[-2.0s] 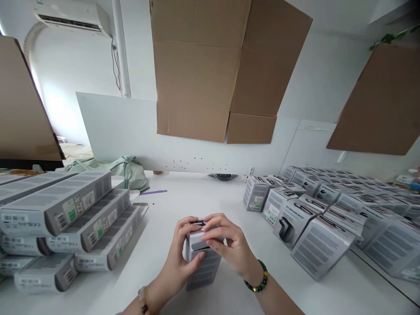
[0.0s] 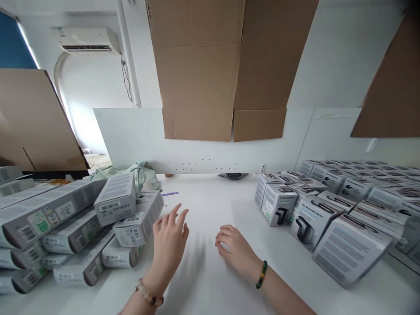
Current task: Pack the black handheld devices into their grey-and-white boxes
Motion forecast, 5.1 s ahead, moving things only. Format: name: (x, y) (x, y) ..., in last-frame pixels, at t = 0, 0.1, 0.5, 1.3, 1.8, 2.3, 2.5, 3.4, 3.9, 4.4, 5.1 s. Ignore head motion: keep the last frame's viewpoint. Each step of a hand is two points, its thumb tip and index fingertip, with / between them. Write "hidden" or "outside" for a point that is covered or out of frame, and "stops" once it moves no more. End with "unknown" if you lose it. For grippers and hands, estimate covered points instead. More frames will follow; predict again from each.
grey-and-white box: (139, 220) (139, 220) (146, 229) (200, 228) (214, 248) (215, 248) (216, 249) (216, 251) (206, 243) (201, 243) (208, 255)
black handheld device: hidden hidden hidden hidden hidden hidden hidden (202, 185) (202, 185) (202, 194) (200, 220)
left hand: (179, 223)/(185, 212) (179, 221)/(186, 210) (172, 217)/(176, 206) (198, 227)/(196, 210) (212, 246)/(202, 215) (214, 248)/(207, 224) (215, 247)/(208, 224) (215, 265)/(211, 232) (192, 215)/(178, 214) (193, 219)/(175, 212) (212, 249)/(190, 217)
right hand: (219, 243)/(214, 249) (219, 243)/(214, 250) (218, 244)/(214, 251) (225, 223)/(223, 212) (215, 248)/(218, 215) (214, 251)/(217, 222) (214, 249)/(217, 220) (230, 237)/(223, 214) (210, 196)/(211, 188) unknown

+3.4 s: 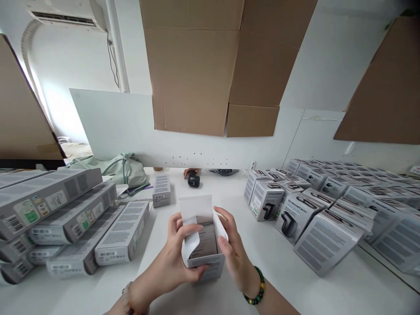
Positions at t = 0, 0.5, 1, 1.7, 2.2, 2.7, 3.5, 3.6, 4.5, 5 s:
grey-and-white box: (203, 248) (195, 239) (192, 238) (199, 249) (202, 251) (204, 247) (205, 259) stops
black handheld device: (194, 179) (194, 179) (192, 188) (188, 216) (203, 231) (204, 218) (195, 226) (196, 231) (206, 245) hidden
left hand: (201, 261)/(199, 227) (180, 210)/(165, 209) (181, 215)/(162, 207) (199, 244)/(178, 212) (201, 249)/(199, 216) (199, 253)/(190, 213) (203, 253)/(182, 218) (203, 252)/(183, 217) (205, 257)/(189, 221) (207, 256)/(203, 229)
right hand: (218, 233)/(212, 209) (200, 191)/(202, 183) unknown

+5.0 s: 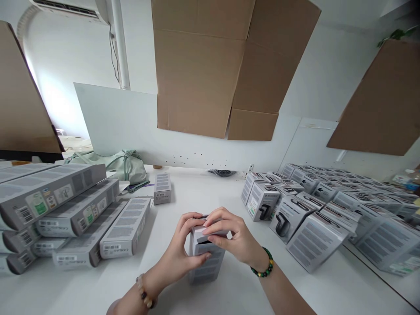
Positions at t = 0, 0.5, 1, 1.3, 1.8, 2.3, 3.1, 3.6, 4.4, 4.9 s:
grey-and-white box: (206, 252) (217, 238) (274, 219) stops
grey-and-white box: (162, 188) (162, 188) (162, 188) (162, 188) (173, 191) (191, 232) (221, 255) (206, 258) stops
left hand: (208, 250)/(206, 225) (206, 247)/(199, 210) (199, 229)/(206, 230) (179, 222)/(183, 219) (163, 220)/(167, 218) (187, 214)/(175, 203) (211, 275)/(209, 231) (203, 225)/(187, 211) (198, 222)/(182, 214) (198, 222)/(182, 214)
right hand: (209, 238)/(202, 236) (224, 232)/(215, 223) (227, 236)/(220, 240) (184, 204)/(182, 195) (170, 200)/(176, 189) (190, 275)/(195, 249) (236, 248)/(229, 237) (219, 222)/(221, 212) (213, 219)/(214, 216) (214, 219)/(215, 216)

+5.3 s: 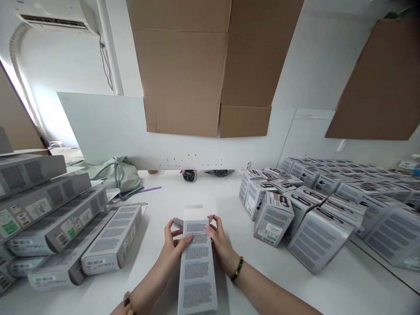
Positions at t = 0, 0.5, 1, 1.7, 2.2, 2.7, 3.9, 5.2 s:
grey-and-white box: (197, 265) (197, 256) (184, 244) (193, 248) (187, 249) (183, 257) (295, 247) (298, 244)
black handheld device: (189, 176) (189, 176) (168, 181) hidden hidden hidden hidden hidden
grey-and-white box: (113, 239) (113, 239) (113, 239) (113, 239) (113, 239) (113, 239) (113, 239) (192, 258)
left hand: (189, 228)/(174, 219) (186, 225)/(167, 215) (179, 232)/(156, 214) (189, 246)/(172, 216) (187, 244)/(186, 233) (184, 241)/(185, 227) (165, 223)/(170, 217) (191, 253)/(189, 225)
right hand: (205, 224)/(209, 220) (208, 205)/(207, 201) unknown

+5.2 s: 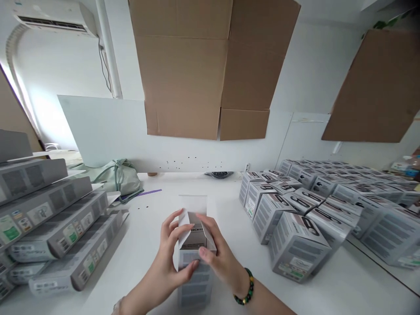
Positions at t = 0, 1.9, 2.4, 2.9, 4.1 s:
grey-and-white box: (196, 261) (187, 266) (185, 266) (185, 272) (187, 255)
left hand: (195, 256)/(192, 227) (181, 226)/(167, 222) (180, 225)/(165, 221) (180, 225)/(163, 220) (181, 235)/(163, 228)

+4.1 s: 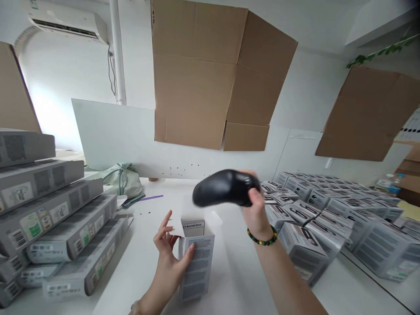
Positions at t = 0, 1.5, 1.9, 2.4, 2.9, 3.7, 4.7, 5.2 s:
grey-and-white box: (196, 261) (197, 260) (196, 259) (198, 262) (209, 245) (254, 228) stops
grey-and-white box: (26, 146) (26, 146) (26, 146) (26, 146) (26, 146) (26, 146) outside outside
left hand: (191, 241)/(174, 233) (196, 249)/(195, 240) (198, 249)/(193, 231) (199, 252)/(194, 234) (193, 242)/(192, 228) (174, 222)/(176, 218) unknown

